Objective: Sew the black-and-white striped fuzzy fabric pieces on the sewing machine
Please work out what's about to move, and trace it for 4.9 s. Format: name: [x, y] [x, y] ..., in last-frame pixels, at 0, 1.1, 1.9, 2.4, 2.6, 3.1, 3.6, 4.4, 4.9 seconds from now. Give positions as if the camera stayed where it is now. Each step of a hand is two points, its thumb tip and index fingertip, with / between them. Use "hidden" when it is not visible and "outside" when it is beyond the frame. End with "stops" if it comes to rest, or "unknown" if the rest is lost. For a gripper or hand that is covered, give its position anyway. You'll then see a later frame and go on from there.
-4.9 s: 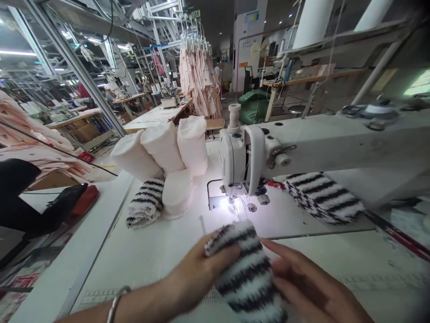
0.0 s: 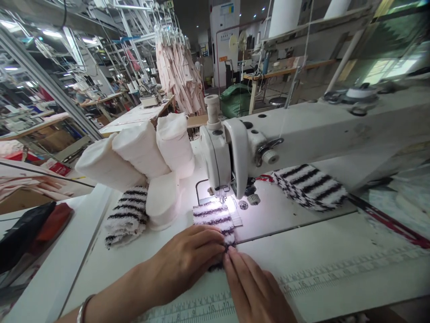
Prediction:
black-and-white striped fuzzy fabric piece: [215, 224] [205, 199] [204, 199] [211, 210] [215, 212] [214, 214] [220, 220] [224, 221] [218, 214]
left hand: [219, 259]/[231, 255] [209, 222]/[225, 215] [212, 211]/[216, 214] [208, 215]/[213, 215] [210, 215]/[212, 212] [204, 220]/[217, 217] [217, 223]/[220, 212] [219, 227]/[227, 219] [224, 236]/[228, 238]
right hand: [242, 281]/[226, 260] [237, 237]/[220, 221] [243, 243]/[219, 218] [250, 236]/[223, 218] [253, 227]/[225, 215] [245, 245]/[218, 221] [256, 224]/[224, 212] [261, 228]/[228, 216] [284, 258]/[249, 232]

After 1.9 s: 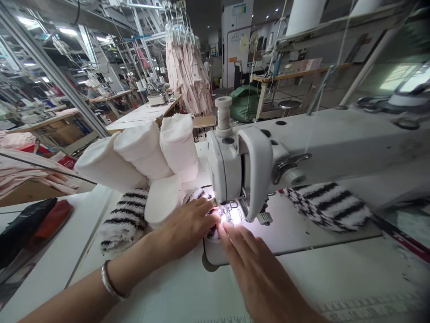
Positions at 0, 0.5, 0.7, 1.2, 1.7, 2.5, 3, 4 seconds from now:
black-and-white striped fuzzy fabric piece: [207, 208] [214, 221] [218, 224] [217, 226] [222, 233] [227, 234] [219, 226] [204, 196]
left hand: [214, 223]/[219, 225] [209, 226]/[215, 226] [212, 226]/[215, 223] [206, 232]/[220, 230] [220, 236]/[224, 224] [222, 242]/[231, 233] [227, 253]/[232, 256] [216, 223]/[222, 216]
right hand: [248, 263]/[222, 231] [256, 255]/[226, 231] [260, 244]/[229, 228] [250, 265]/[221, 234] [263, 242]/[228, 225] [269, 248]/[232, 229] [295, 284]/[255, 250] [260, 256]/[231, 230]

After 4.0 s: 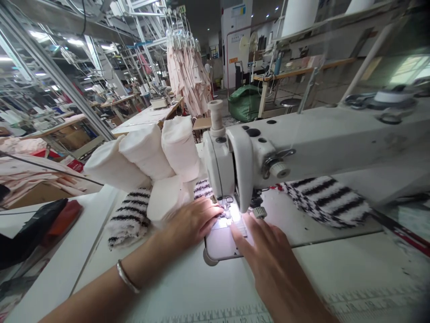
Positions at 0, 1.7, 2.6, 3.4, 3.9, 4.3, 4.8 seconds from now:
black-and-white striped fuzzy fabric piece: [205, 195] outside [196, 315] [118, 230] stops
black-and-white striped fuzzy fabric piece: [328, 198] [328, 198] [328, 198] [328, 198] [328, 198] [339, 197] [374, 224]
white oval lining piece: [166, 196] [166, 196] [166, 196] [165, 204] [173, 202] [235, 283] [228, 265]
left hand: [216, 219]/[222, 213] outside [176, 285]/[205, 284] [151, 207]/[154, 206] [164, 206]/[162, 209] [227, 254]/[223, 255] [230, 238]/[221, 219]
right hand: [258, 251]/[231, 226] [229, 307]/outside [227, 297]/[224, 286] unknown

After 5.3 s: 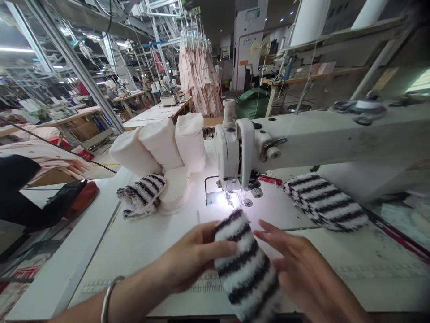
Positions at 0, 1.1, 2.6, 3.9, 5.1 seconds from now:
black-and-white striped fuzzy fabric piece: [246, 267] [221, 241] [227, 234] [222, 224] [222, 217]
left hand: [243, 249]/[246, 238] [219, 208]/[216, 211] [218, 227]/[232, 212] [213, 230]/[215, 234] [218, 226]/[232, 226]
right hand: [270, 256]/[260, 229] [243, 248]/[230, 232] [247, 230]/[229, 218] [249, 233]/[233, 233] [238, 254]/[224, 238]

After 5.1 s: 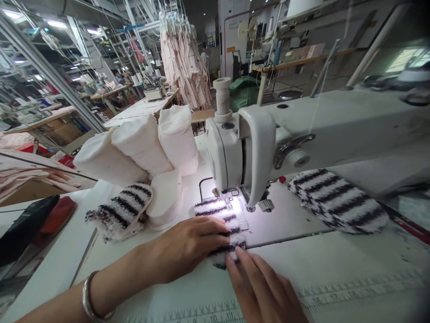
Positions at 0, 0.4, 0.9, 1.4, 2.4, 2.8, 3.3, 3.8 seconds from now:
black-and-white striped fuzzy fabric piece: [222, 230] [216, 212] [218, 208] [215, 209] [216, 232] [229, 229] [224, 220] [218, 212]
left hand: [218, 247]/[236, 244] [212, 224]/[230, 218] [212, 221]/[222, 218] [212, 218]/[221, 217] [208, 224]/[223, 216] [220, 228]/[231, 219] [227, 244]/[231, 249] [225, 241]/[238, 236]
right hand: [246, 279]/[227, 258] [241, 254]/[223, 235] [260, 233]/[231, 220] [247, 247]/[222, 219] [254, 245]/[226, 224] [273, 230]/[235, 219] [292, 262]/[253, 234] [268, 258]/[238, 233]

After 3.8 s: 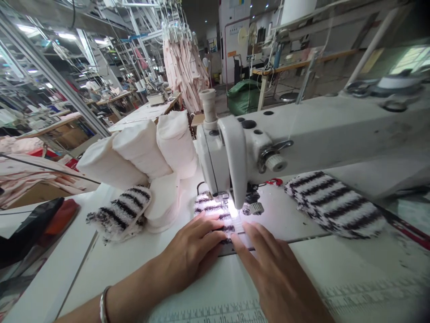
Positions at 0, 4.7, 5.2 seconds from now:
black-and-white striped fuzzy fabric piece: [214, 215] [118, 205] [99, 208]
left hand: [219, 244]/[232, 239] [110, 189]/[106, 180] [158, 210]/[159, 211]

